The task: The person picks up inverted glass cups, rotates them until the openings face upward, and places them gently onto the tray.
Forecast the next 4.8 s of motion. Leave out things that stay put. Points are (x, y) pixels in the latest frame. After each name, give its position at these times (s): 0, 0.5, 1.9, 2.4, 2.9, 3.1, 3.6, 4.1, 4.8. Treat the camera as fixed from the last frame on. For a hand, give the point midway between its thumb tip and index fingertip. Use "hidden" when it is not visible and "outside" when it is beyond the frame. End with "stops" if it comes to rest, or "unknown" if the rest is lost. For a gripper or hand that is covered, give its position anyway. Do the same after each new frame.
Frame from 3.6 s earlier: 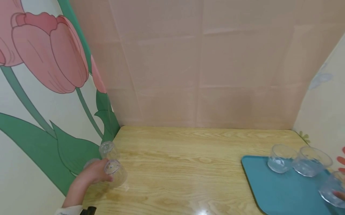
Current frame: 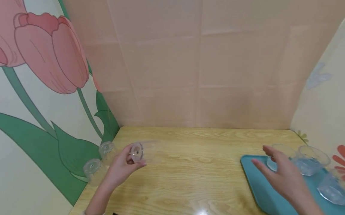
clear glass cup: (143, 152) (155, 152) (189, 156) (194, 158) (195, 158) (196, 158) (200, 159) (214, 160) (237, 167)
left hand: (149, 154) (158, 154) (189, 159) (193, 160) (194, 161) (195, 161) (194, 162) (186, 161) (166, 159)
right hand: (264, 153) (249, 153) (211, 157) (209, 158) (207, 159) (207, 160) (213, 159) (227, 160) (250, 165)

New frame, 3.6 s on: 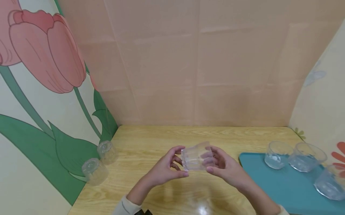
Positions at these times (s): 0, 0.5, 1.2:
clear glass cup: (198, 157) (213, 159) (236, 165)
left hand: (193, 160) (185, 160) (165, 158)
right hand: (212, 157) (226, 158) (248, 163)

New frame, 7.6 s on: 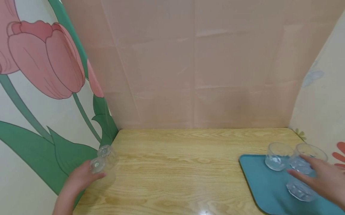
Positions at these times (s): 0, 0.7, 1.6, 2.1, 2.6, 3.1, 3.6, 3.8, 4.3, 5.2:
clear glass cup: (103, 170) (114, 160) (136, 150) (148, 148) (159, 152) (172, 155) (181, 158) (183, 157) (188, 157) (193, 159)
left hand: (106, 169) (121, 161) (138, 151) (150, 151) (160, 154) (172, 159) (182, 161) (183, 161) (189, 159) (192, 163)
right hand: (300, 165) (273, 154) (246, 150) (235, 148) (222, 150) (210, 154) (204, 158) (203, 158) (201, 159) (207, 159)

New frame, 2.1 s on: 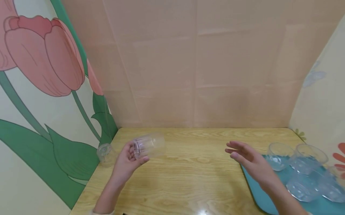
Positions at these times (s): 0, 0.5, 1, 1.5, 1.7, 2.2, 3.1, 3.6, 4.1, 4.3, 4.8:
clear glass cup: (149, 147) (160, 151) (173, 155) (182, 157) (184, 157) (189, 157) (194, 159) (208, 158) (226, 159) (234, 160) (249, 160)
left hand: (150, 150) (160, 154) (173, 159) (183, 160) (184, 160) (190, 159) (193, 163) (180, 159) (160, 153) (153, 151) (137, 145)
right hand: (237, 148) (223, 150) (211, 154) (205, 158) (204, 158) (203, 159) (208, 159) (221, 158) (236, 158) (243, 159) (259, 158)

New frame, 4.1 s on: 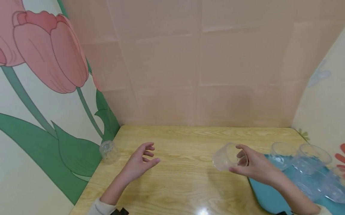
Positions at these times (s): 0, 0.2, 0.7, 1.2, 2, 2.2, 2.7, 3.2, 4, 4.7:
clear glass cup: (229, 158) (237, 159) (254, 159) (265, 159) (264, 161) (264, 160) (261, 160) (259, 156) (258, 156) (261, 151)
left hand: (163, 151) (156, 148) (140, 143) (129, 140) (121, 140) (120, 141) (117, 144) (116, 146) (115, 148) (114, 149)
right hand: (239, 157) (246, 158) (262, 157) (272, 158) (273, 159) (271, 159) (268, 158) (266, 154) stops

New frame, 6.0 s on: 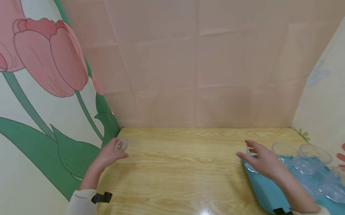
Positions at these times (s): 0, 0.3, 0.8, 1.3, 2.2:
clear glass cup: (127, 148) (132, 146) (150, 146) (165, 151) (182, 157)
left hand: (130, 146) (137, 144) (150, 147) (165, 153) (182, 158)
right hand: (247, 147) (242, 147) (229, 148) (217, 154) (203, 160)

